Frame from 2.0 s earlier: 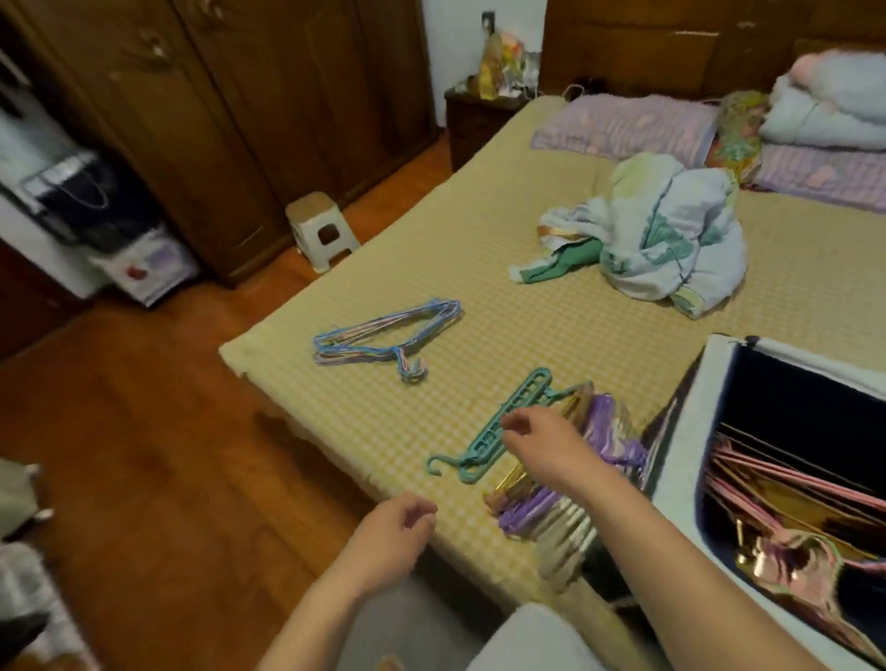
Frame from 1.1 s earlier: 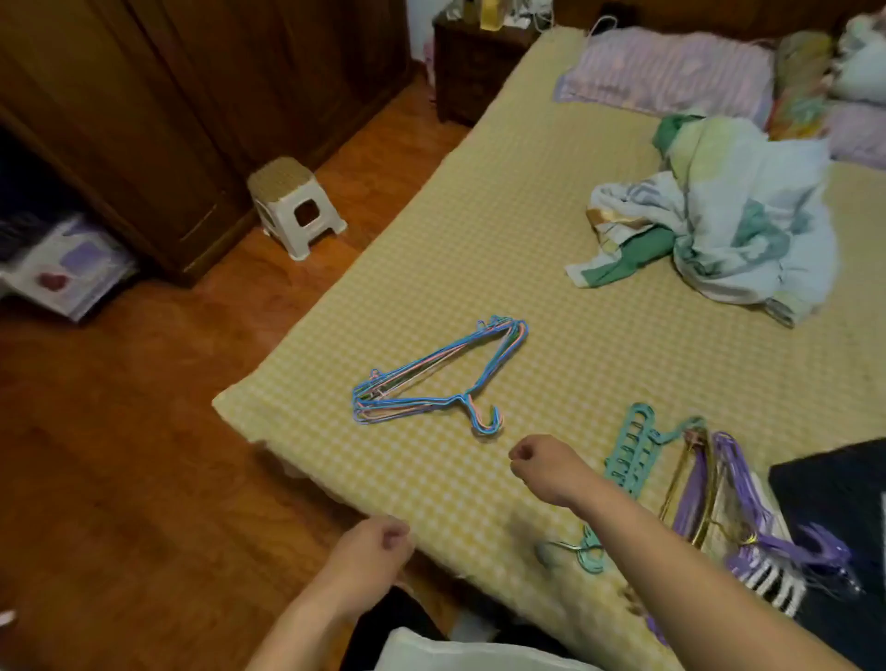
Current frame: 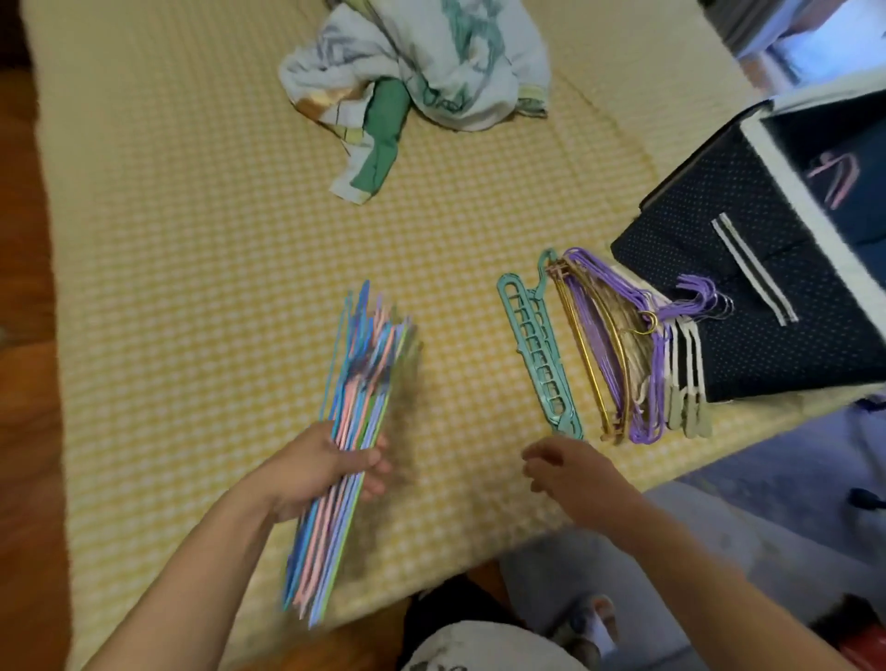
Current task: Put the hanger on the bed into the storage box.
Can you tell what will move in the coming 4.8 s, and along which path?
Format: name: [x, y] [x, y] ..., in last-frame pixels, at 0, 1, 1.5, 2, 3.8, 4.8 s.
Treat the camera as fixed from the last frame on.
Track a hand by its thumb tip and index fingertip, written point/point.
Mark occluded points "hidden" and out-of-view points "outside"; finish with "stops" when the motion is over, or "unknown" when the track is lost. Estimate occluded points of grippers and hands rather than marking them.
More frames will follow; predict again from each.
bunch of blue, pink and green hangers: [346, 450] outside outside outside outside outside
left hand: [380, 462]/[380, 455] outside outside outside outside outside
right hand: [529, 465]/[520, 465] outside outside outside outside outside

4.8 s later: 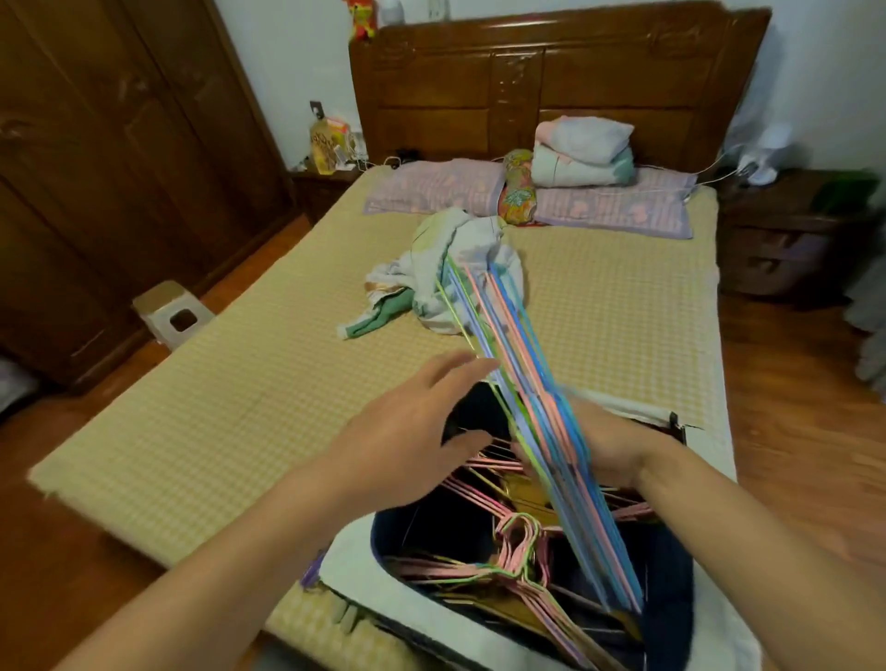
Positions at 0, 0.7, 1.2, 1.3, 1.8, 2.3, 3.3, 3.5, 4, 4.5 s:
bunch of blue, pink and green hangers: [544, 429] [531, 487] [530, 473] [530, 474] [525, 479] [523, 479] [524, 469] stops
left hand: [490, 430]/[502, 353] [433, 571]/[431, 574] [451, 435]/[475, 445] [458, 432]/[479, 444] [470, 625]/[477, 566] [458, 599]/[485, 564] [436, 543]/[445, 529] [424, 537]/[437, 525] [277, 538]/[294, 536] [125, 615]/[136, 614]
right hand: [514, 437]/[529, 453] [517, 528]/[512, 532] [525, 494]/[510, 483] [527, 498]/[512, 490] [518, 506]/[506, 497] [509, 505]/[499, 488] [542, 485]/[536, 470] [540, 476]/[531, 467] [328, 446]/[327, 437] [248, 594]/[239, 599]

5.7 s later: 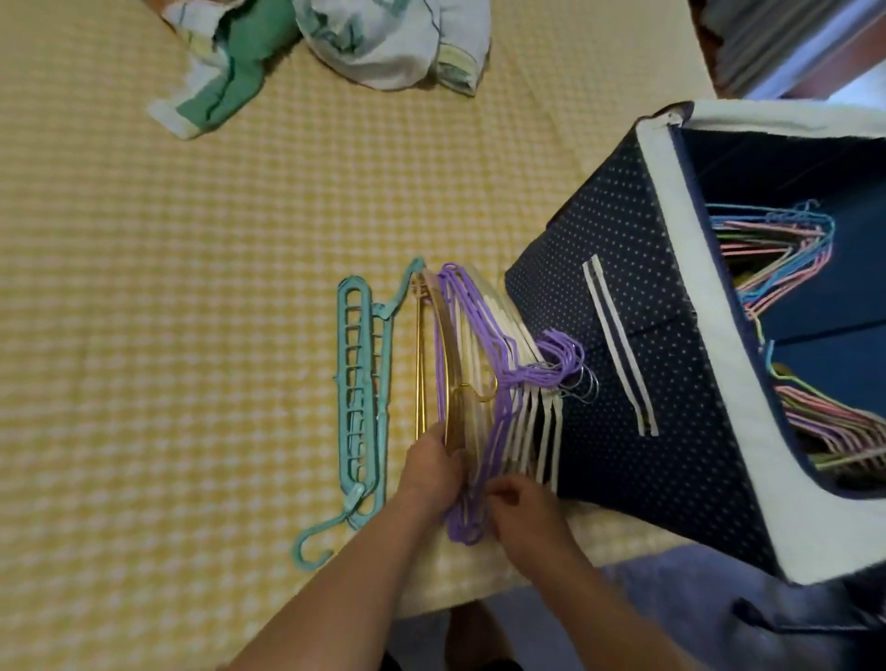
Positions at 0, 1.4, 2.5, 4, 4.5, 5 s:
bunch of purple hangers: [491, 387] [478, 389] [448, 453] outside outside [821, 276]
gold metal hanger: [436, 374] [149, 445] stops
gold metal hanger: [451, 380] [186, 448] stops
left hand: [459, 457]/[462, 445] [291, 508]/[281, 475] [476, 267]/[532, 288] unknown
right hand: [490, 502]/[478, 495] [501, 398]/[538, 394] [468, 469]/[459, 417] unknown

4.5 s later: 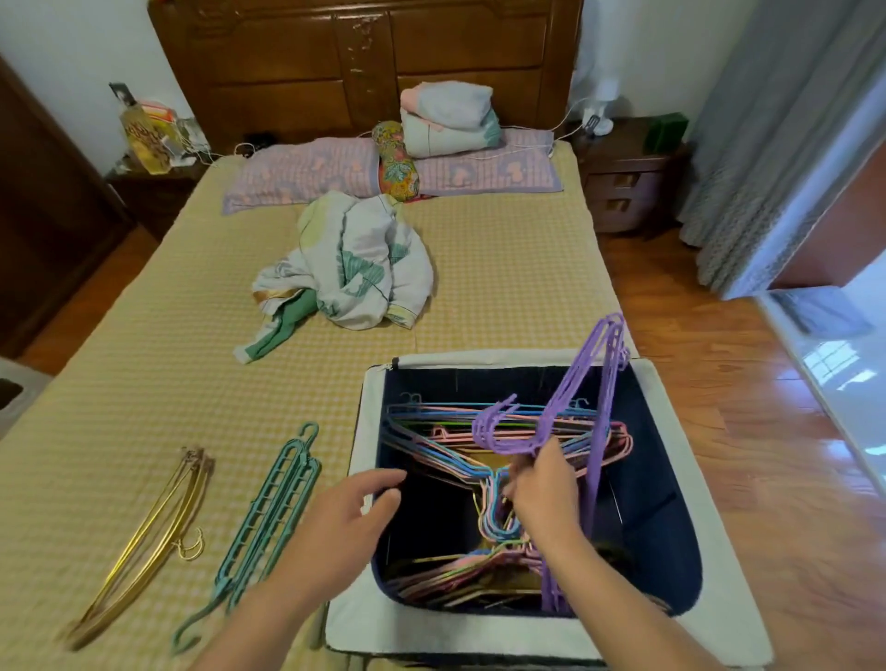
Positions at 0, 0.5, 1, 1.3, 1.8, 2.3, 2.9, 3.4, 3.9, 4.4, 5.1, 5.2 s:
bunch of purple hangers: [574, 443] [585, 456] [595, 469] [598, 490] stops
bunch of white hangers: [401, 525] [401, 525] [401, 525] [401, 525] [373, 545] [398, 559] [285, 557] [315, 477] [457, 472] [496, 492] [485, 484] [463, 481]
navy fabric storage box with white rim: [540, 505] [540, 505] [540, 505] [550, 495] [554, 497] [578, 517] [585, 527] [548, 492] stops
left hand: [399, 485]/[413, 468] [384, 535]/[391, 521] [358, 531]/[375, 528] [274, 581]/[289, 576] [306, 554]/[301, 530] [365, 559]/[358, 568] [251, 532]/[259, 533] [283, 483]/[313, 444] [490, 535]/[495, 486] [423, 623]/[431, 519] [434, 573]/[425, 518] [435, 575]/[427, 519]
right hand: [520, 462]/[517, 455] [545, 492]/[554, 482] [550, 499]/[575, 481] [373, 468]/[365, 454] [339, 471]/[332, 472] [347, 455]/[342, 461] [335, 453]/[335, 466] [229, 467]/[269, 414] [456, 441]/[473, 432] [524, 451]/[548, 462] [469, 501]/[501, 471] [451, 506]/[480, 468]

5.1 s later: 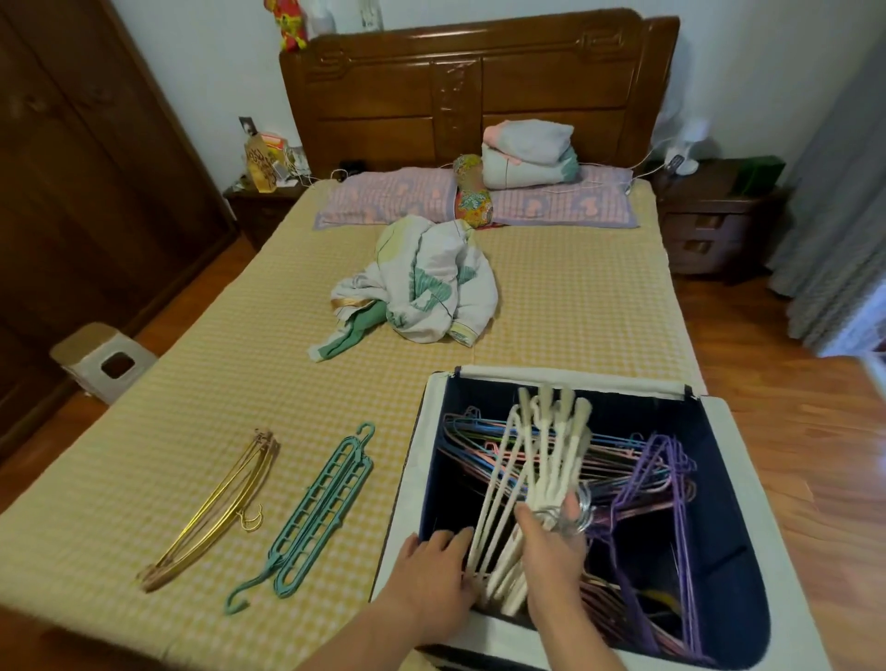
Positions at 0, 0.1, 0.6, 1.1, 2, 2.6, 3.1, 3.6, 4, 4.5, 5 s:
bunch of white hangers: [533, 498] [512, 492] [484, 485] [480, 496] [480, 504] [476, 487] stops
teal multi-slot hanger: [310, 504] [310, 504] [310, 504] [310, 504] [310, 504] [310, 504] [310, 504] [310, 504] [317, 496] [288, 500] [314, 532]
teal multi-slot hanger: [325, 526] [325, 526] [325, 526] [325, 526] [325, 526] [325, 526] [325, 526] [328, 515] [348, 507] [278, 536] [307, 513]
left hand: [476, 572]/[472, 518] [477, 574]/[473, 520] [432, 556]/[407, 503] [434, 559]/[408, 502] [431, 557]/[405, 502] [310, 602]/[321, 580] [143, 641]/[154, 639] [231, 552]/[238, 553] [252, 576]/[259, 572] [186, 603]/[194, 597] [146, 613]/[160, 602]
right hand: [518, 506]/[552, 483] [500, 508]/[532, 477] [475, 498]/[500, 472] [489, 515]/[495, 485] [491, 503]/[505, 529] [442, 458]/[436, 463] [266, 495]/[259, 510] [319, 522]/[325, 530] [342, 508]/[342, 508] [278, 533]/[284, 516] [315, 511]/[307, 499]

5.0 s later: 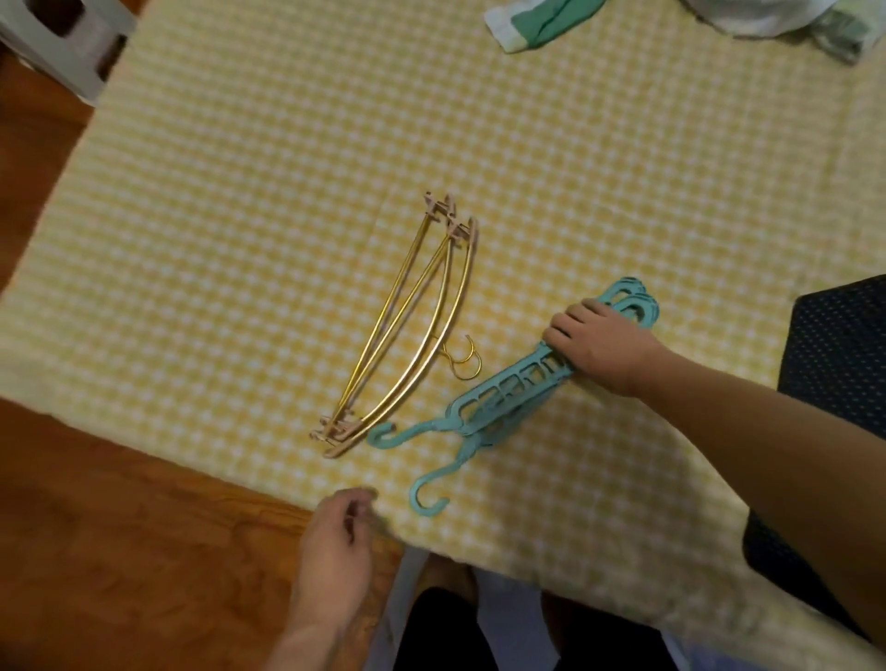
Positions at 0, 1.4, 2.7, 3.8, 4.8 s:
gold metal hanger: [401, 321] hidden outside outside outside
gold metal hanger: [425, 338] hidden hidden outside hidden
teal multi-slot hanger: [543, 380] outside hidden outside outside

